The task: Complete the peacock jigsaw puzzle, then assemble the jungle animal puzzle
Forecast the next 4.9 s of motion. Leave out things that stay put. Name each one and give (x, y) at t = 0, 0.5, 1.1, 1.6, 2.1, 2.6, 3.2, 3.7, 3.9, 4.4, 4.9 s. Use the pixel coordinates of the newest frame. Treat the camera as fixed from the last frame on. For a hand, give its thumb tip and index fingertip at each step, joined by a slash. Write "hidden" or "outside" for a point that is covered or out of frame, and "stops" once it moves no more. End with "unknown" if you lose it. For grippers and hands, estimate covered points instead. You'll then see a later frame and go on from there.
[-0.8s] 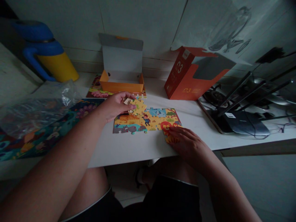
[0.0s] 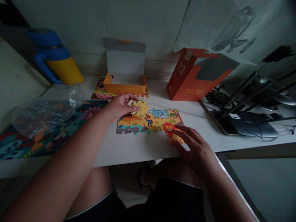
stack of jigsaw pieces: (134, 105) (132, 106) (135, 108) (136, 111) (135, 111) (135, 111) (138, 112) (136, 104) stops
yellow jigsaw piece with green plant: (142, 109) (139, 109) (141, 111) (143, 117) (142, 119) (142, 120) (153, 113) (162, 141) (162, 139) (160, 139) (159, 141)
green tree corner jigsaw piece: hidden hidden hidden hidden hidden hidden (142, 114) (140, 105) stops
left hand: (140, 109)/(138, 101) (140, 108)/(138, 101) (141, 111)/(141, 104) (142, 118)/(144, 108) (141, 115)/(144, 107) (141, 115)/(144, 107) (139, 117)/(143, 106) (138, 109)/(138, 99) stops
right hand: (175, 144)/(171, 135) (98, 178)/(99, 168) outside (144, 120)/(151, 116) (146, 120)/(152, 123) (148, 119)/(153, 122) (157, 113)/(163, 116) (167, 135)/(173, 138) (168, 135)/(175, 140) (169, 135)/(174, 141) (159, 146)/(157, 139)

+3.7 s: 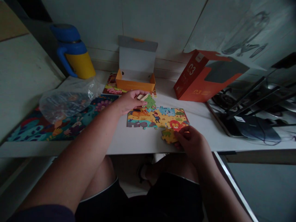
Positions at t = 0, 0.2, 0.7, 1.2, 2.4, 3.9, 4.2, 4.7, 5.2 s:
stack of jigsaw pieces: (146, 100) (145, 100) (146, 100) (146, 100) (146, 101) (148, 106) (145, 102) (146, 101) (141, 95)
green tree corner jigsaw piece: (149, 101) (149, 102) (149, 102) (149, 101) (150, 102) (153, 109) (155, 106) (179, 90) (180, 104)
blue and green edge jigsaw piece: hidden hidden hidden hidden hidden hidden hidden (148, 103) (144, 98)
left hand: (147, 104)/(148, 95) (147, 105)/(148, 95) (147, 105)/(148, 95) (147, 105)/(148, 95) (147, 105)/(148, 96) (150, 112)/(154, 102) (151, 109)/(154, 97) (148, 104)/(148, 92) (143, 98)/(142, 88)
right hand: (174, 131)/(179, 134) (175, 130)/(181, 136) (175, 131)/(180, 136) (165, 140)/(164, 133) (171, 140)/(167, 137) (157, 115)/(161, 109) (153, 105)/(159, 103) (178, 92)/(182, 89) (183, 102)/(181, 99)

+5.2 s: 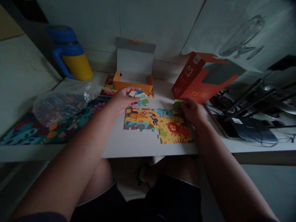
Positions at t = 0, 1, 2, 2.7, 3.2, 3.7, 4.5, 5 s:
blue and green edge jigsaw piece: (142, 100) (142, 101) (153, 102) (154, 104) (156, 105) (157, 106) (156, 103) (152, 103)
left hand: (141, 100)/(140, 90) (141, 101)/(140, 92) (142, 96)/(142, 91) (138, 95)/(136, 91) stops
right hand: (181, 104)/(180, 101) (175, 107)/(175, 104) (154, 100)/(155, 95) (157, 100)/(156, 97) (158, 100)/(154, 98) (156, 104)/(152, 102) (157, 99)/(160, 98) (154, 102)/(155, 99)

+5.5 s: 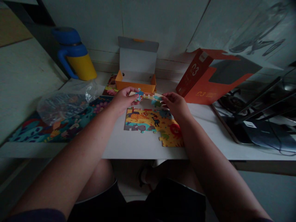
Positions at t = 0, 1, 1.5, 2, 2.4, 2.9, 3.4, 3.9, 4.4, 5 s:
stack of jigsaw pieces: (137, 95) (138, 95) (138, 95) (138, 95) (138, 95) (138, 95) (138, 95) (138, 95) (137, 95) (146, 102)
blue and green edge jigsaw piece: (157, 101) (171, 98) (171, 101) (172, 106) (171, 107) (171, 108) (171, 108) (171, 108) (171, 108) hidden
blue elephant jigsaw piece: (140, 94) (140, 95) (140, 95) (140, 95) (140, 95) (140, 95) (140, 95) (140, 95) (140, 94) (149, 103)
left hand: (140, 96)/(139, 92) (140, 96)/(138, 92) (140, 96)/(138, 93) (140, 96)/(138, 92) (140, 96)/(138, 92) (140, 96)/(138, 92) (140, 96)/(138, 93) (140, 96)/(138, 92) (140, 96)/(138, 92) (150, 108)/(152, 93)
right hand: (161, 97)/(163, 97) (174, 95)/(174, 92) (175, 96)/(173, 95) (175, 100)/(174, 100) (174, 106)/(173, 102) (181, 99)/(177, 98) (177, 103)/(175, 103) (171, 108)/(171, 104) (174, 109)/(172, 106) (151, 105)/(154, 99)

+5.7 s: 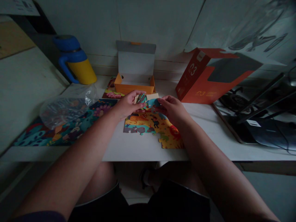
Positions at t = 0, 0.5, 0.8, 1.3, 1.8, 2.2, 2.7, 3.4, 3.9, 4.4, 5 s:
stack of jigsaw pieces: (141, 100) (135, 96) (135, 96) (135, 97) (135, 97) (138, 98) (143, 101) (137, 95) stops
blue elephant jigsaw piece: (153, 101) (155, 104) (160, 104) (161, 106) (160, 107) (160, 110) stops
teal and orange corner jigsaw piece: (143, 100) (137, 96) (138, 96) (138, 96) (138, 97) (142, 97) (148, 102) (155, 111) (155, 147) (134, 141) (131, 144)
left hand: (146, 105)/(146, 94) (138, 98)/(134, 90) (138, 98)/(134, 90) (139, 99)/(134, 90) (139, 99)/(134, 91) (143, 101)/(140, 92) (147, 107)/(147, 96) (140, 99)/(138, 88) (140, 99)/(137, 89) stops
right hand: (157, 98)/(161, 101) (159, 103)/(159, 98) (165, 102)/(164, 98) (166, 106)/(164, 101) (166, 107)/(163, 104) (157, 103)/(157, 101) (152, 103)/(157, 104) (159, 109)/(163, 110) (160, 149)/(165, 151) (137, 144)/(142, 145) (135, 152)/(131, 148)

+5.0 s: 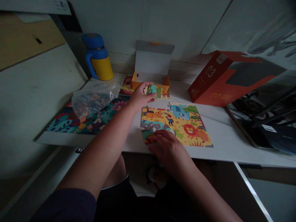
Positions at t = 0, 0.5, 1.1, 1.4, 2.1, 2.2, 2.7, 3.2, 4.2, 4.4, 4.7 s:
stack of jigsaw pieces: (153, 91) (153, 91) (154, 92) (161, 98) (159, 103) (161, 104) (157, 98) (157, 98) (160, 102) stops
green crocodile jigsaw piece: (156, 91) (156, 91) (157, 92) (165, 99) (172, 111) (173, 114) (159, 136) stops
left hand: (156, 95)/(154, 85) (156, 95)/(154, 85) (156, 96)/(155, 86) (163, 105)/(164, 93) (164, 112)/(167, 100) (164, 110)/(166, 98) (160, 104)/(160, 94) (160, 104)/(160, 94) (163, 109)/(165, 98) stops
right hand: (153, 145)/(149, 140) (147, 140)/(145, 136) (145, 141)/(143, 136) (167, 114)/(171, 107) (176, 112)/(179, 113) (178, 115)/(179, 113) (162, 137)/(165, 139) (161, 138)/(164, 139) (157, 141)/(154, 131) (157, 142)/(153, 130) (158, 142)/(153, 133)

